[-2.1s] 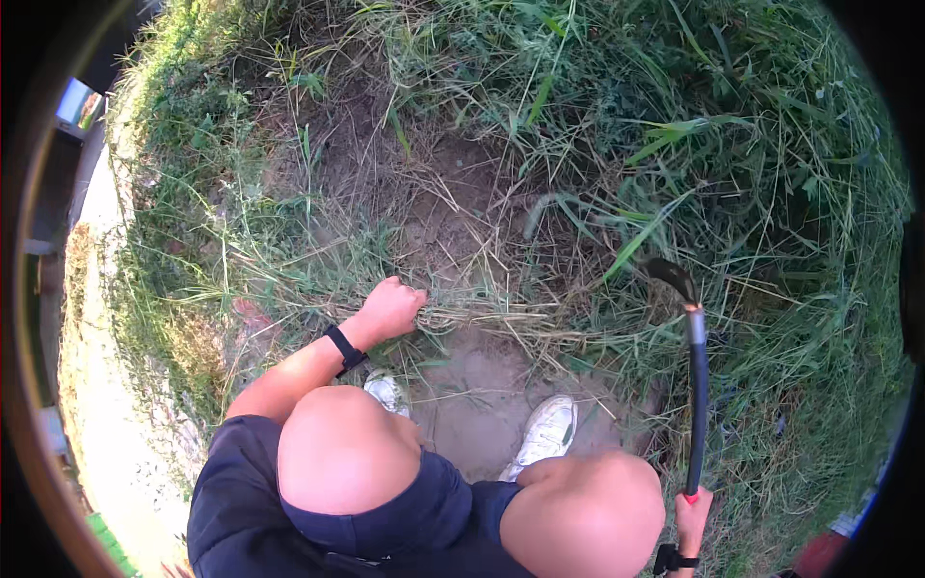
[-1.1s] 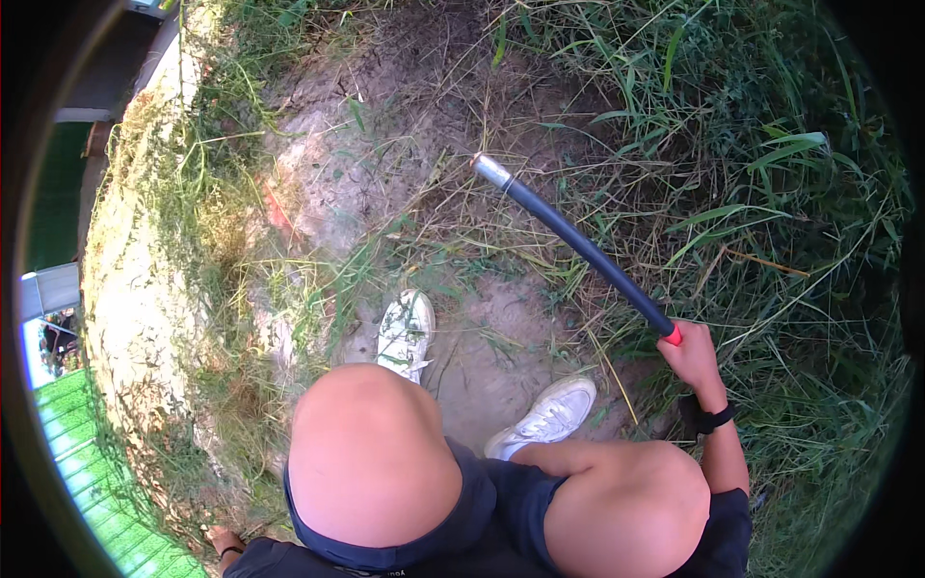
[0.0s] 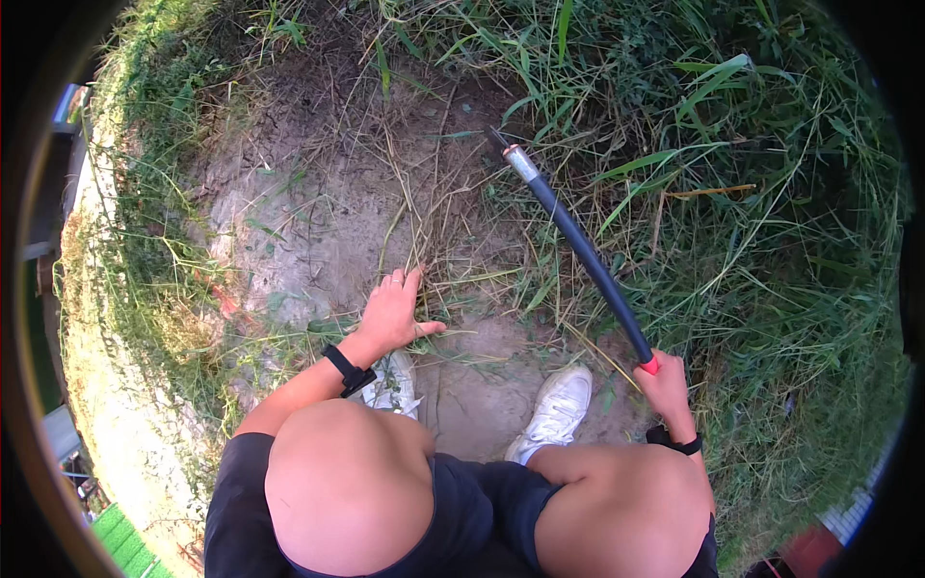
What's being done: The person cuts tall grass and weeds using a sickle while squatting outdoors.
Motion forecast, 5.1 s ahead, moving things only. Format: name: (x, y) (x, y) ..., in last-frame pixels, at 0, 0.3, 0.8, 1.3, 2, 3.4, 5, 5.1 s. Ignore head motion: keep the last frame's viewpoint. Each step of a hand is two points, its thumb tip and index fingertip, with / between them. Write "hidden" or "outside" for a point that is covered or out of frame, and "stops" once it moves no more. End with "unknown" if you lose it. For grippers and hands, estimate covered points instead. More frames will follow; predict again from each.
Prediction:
sickle with black and red handle: (578, 243) (556, 247) (553, 222) (587, 177) (618, 199) (677, 307) (675, 330) (673, 327)
bunch of brown-stemmed grass: hidden hidden hidden (542, 237) (558, 250) (598, 247) (600, 254) (591, 256)
left hand: (439, 326)/(416, 268) (356, 298)/(355, 281) (333, 304)/(334, 281) (497, 193)/(462, 135) (511, 236)/(508, 220) (532, 264)/(516, 257) (540, 271)/(525, 262) (531, 273)/(516, 262)
right hand: (638, 370)/(645, 372) (636, 364)/(645, 363) (632, 357)/(639, 357) (624, 317)/(630, 322) (638, 334)/(645, 340) (653, 430)/(653, 434) (659, 448)/(661, 452) (659, 441)/(662, 446)

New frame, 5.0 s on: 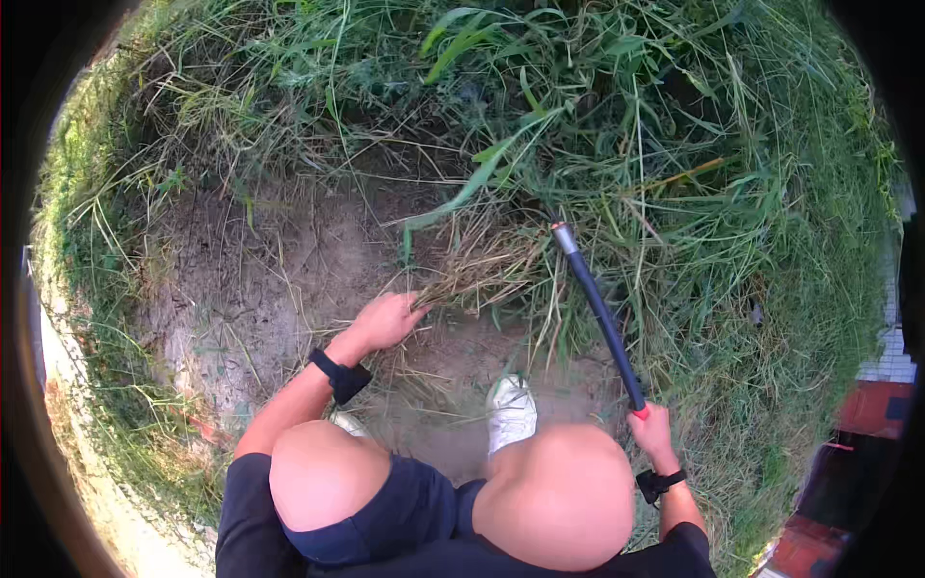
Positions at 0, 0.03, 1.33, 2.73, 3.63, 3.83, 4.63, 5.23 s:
sickle with black and red handle: (597, 306) (593, 304) (541, 287) outside (586, 456) (617, 479) (557, 504) outside
bunch of brown-stemmed grass: (474, 275) (469, 279) (416, 252) (665, 562) hidden hidden hidden hidden
handful of long thin grass stalks: hidden hidden hidden hidden (390, 492) (484, 400) (617, 373) hidden
left hand: (434, 309)/(422, 306) (428, 313)/(416, 309) (368, 278)/(368, 266) outside/(641, 577) (355, 463)/(355, 454) (469, 375)/(464, 366) (611, 344)/(619, 324) (629, 392)/(625, 339)
right hand: (630, 416)/(635, 419) (626, 410)/(633, 413) (580, 411)/(585, 413) outside (549, 545)/(550, 550) (551, 560)/(550, 565) outside outside

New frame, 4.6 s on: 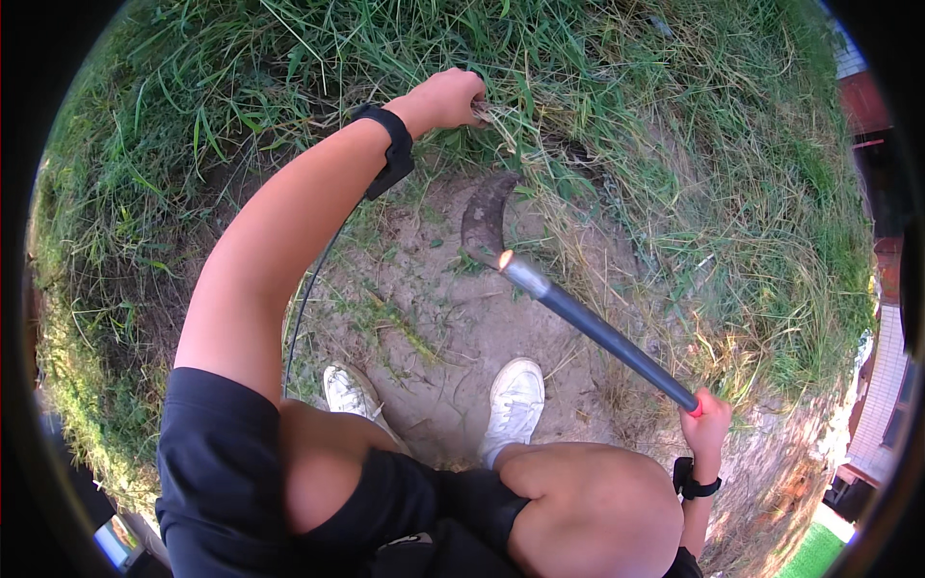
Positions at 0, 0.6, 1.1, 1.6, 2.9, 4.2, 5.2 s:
sickle with black and red handle: (593, 327) (789, 492) (794, 237) (613, 105) (641, 261) (604, 150) outside
small tuft of leafy weeds: (354, 306) (354, 306) (317, 341) hidden hidden hidden hidden
large bundle of leafy green grass: hidden hidden hidden hidden (461, 115) (362, 76) (334, 73)
left hand: (478, 124)/(472, 104) (456, 121)/(431, 93) (271, 349)/(268, 341) unknown
right hand: (685, 401)/(697, 412) (764, 471)/(759, 482) (712, 374)/(713, 380) (619, 273)/(631, 284) (627, 388)/(634, 397) (652, 286)/(660, 291) (408, 29)/(420, 36)

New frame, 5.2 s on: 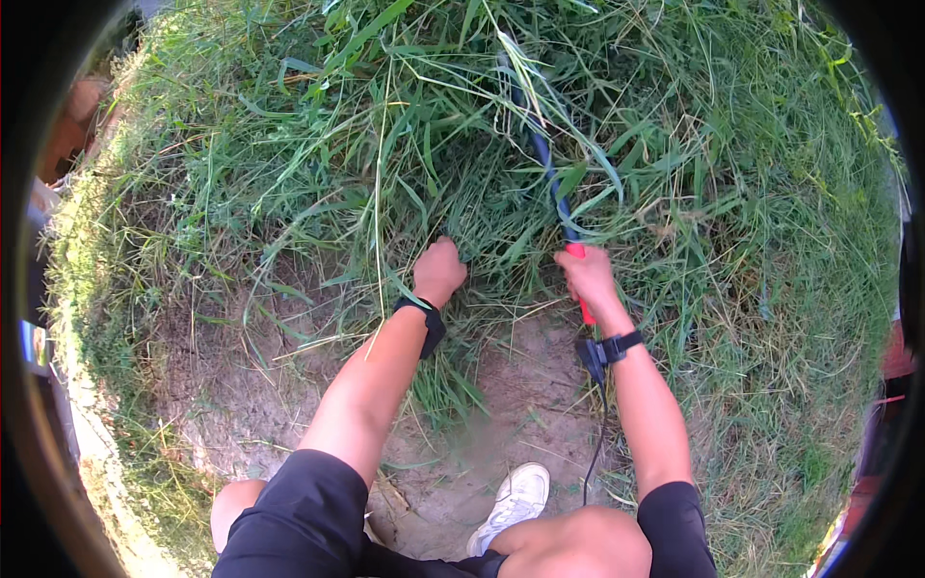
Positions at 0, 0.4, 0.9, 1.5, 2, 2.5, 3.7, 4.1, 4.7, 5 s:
sickle with black and red handle: (548, 166) (575, 215) (609, 245) (624, 338) (495, 172) (636, 403) (508, 295) (500, 304) (589, 461) (560, 457)
large bundle of leafy green grass: (465, 231) (462, 219) (472, 225) (489, 238) (450, 231) (499, 315) (186, 464) (253, 401) (437, 383) (422, 381)
left hand: (454, 265)/(443, 252) (437, 253)/(420, 242) (439, 247)/(423, 238) (428, 261)/(414, 247) (425, 263)/(410, 250) (430, 333)/(433, 316) (179, 522)/(172, 513) (245, 450)/(243, 430) (411, 413)/(417, 408) (396, 417)/(403, 412)
right hand: (560, 253)/(567, 268) (579, 308)/(585, 314) (600, 365)/(608, 374) (616, 436)/(621, 445) (534, 273)/(545, 285) (637, 507)/(642, 514) (553, 403)/(561, 407) (543, 410)/(551, 416) (556, 566)/(559, 572) (555, 546)/(563, 550)

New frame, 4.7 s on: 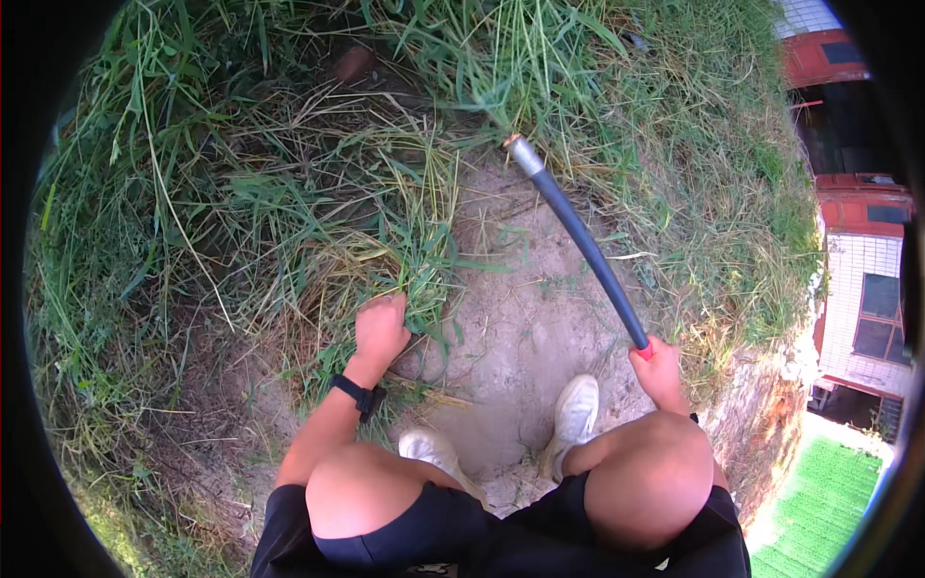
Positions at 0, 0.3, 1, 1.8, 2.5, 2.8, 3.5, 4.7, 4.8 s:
sickle with black and red handle: (580, 237) (547, 255) (617, 314) (617, 314) (543, 258) (550, 244) (464, 249) (412, 118) (432, 100)
large bundle of leafy green grass: (390, 275) (378, 284) (550, 274) hidden hidden hidden hidden hidden hidden
clump of tall grass and weeds: hidden hidden hidden hidden hidden (172, 113) (139, 195) (110, 71) (129, 50)
left hand: (393, 321)/(394, 311) (384, 336)/(387, 325) (585, 301)/(600, 287) (456, 300)/(464, 271) (352, 279)/(342, 253) (272, 192)/(248, 151) (208, 250)/(203, 231) (132, 172)/(111, 127) (168, 166)/(154, 129)
right hand: (629, 348)/(636, 351) (607, 335)/(615, 334) (581, 318)/(597, 274) (681, 308)/(683, 293) (587, 327)/(598, 322) (580, 331)/(589, 338) (564, 323)/(587, 326) (500, 211)/(516, 218) (518, 208)/(535, 216)

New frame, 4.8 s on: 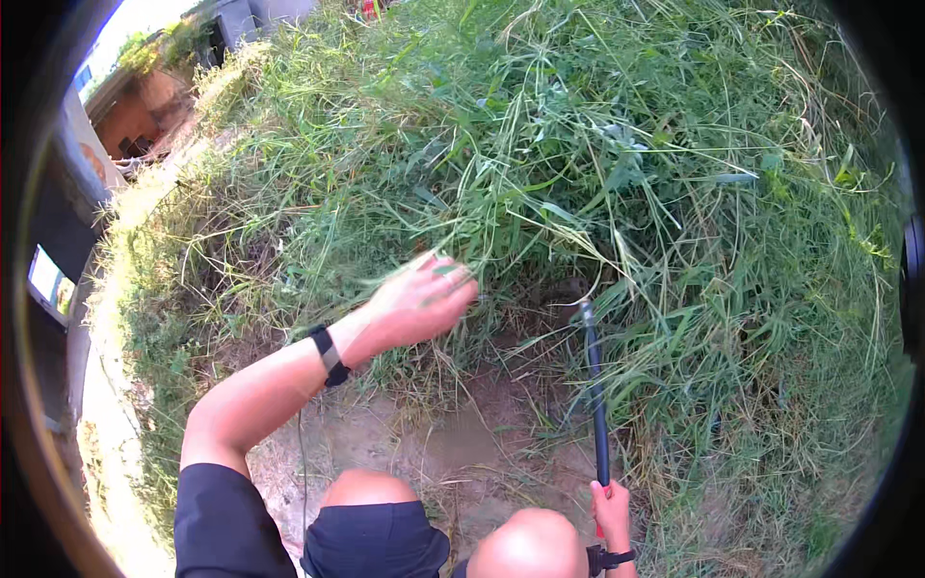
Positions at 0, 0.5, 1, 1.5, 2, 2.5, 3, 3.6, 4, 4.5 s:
sickle with black and red handle: (597, 387) (582, 405) (538, 379) (572, 340) (584, 337) (581, 351) (551, 346) (524, 247) (525, 227) (534, 264)
clump of tall grass and weeds: (477, 210) (443, 132) (389, 155) (365, 197) (420, 201) (429, 189) (442, 220) (433, 236) (446, 217) (447, 227)
left hand: (452, 310)/(462, 287) (384, 110)/(400, 100) (340, 193)/(343, 179) (313, 260)/(321, 232) (464, 380)/(487, 368) (441, 239)/(459, 182) (481, 279)/(454, 263) (444, 294)/(439, 264) (449, 266)/(444, 256) (446, 276)/(441, 267)
right hand: (591, 485)/(597, 496) (561, 505)/(565, 518) (563, 487)/(574, 496) (566, 457)/(566, 470) (557, 439)/(554, 453) (560, 462)/(559, 474) (546, 458)/(549, 468) (542, 332)/(550, 349) (534, 273)/(544, 291) (539, 339)/(547, 357)

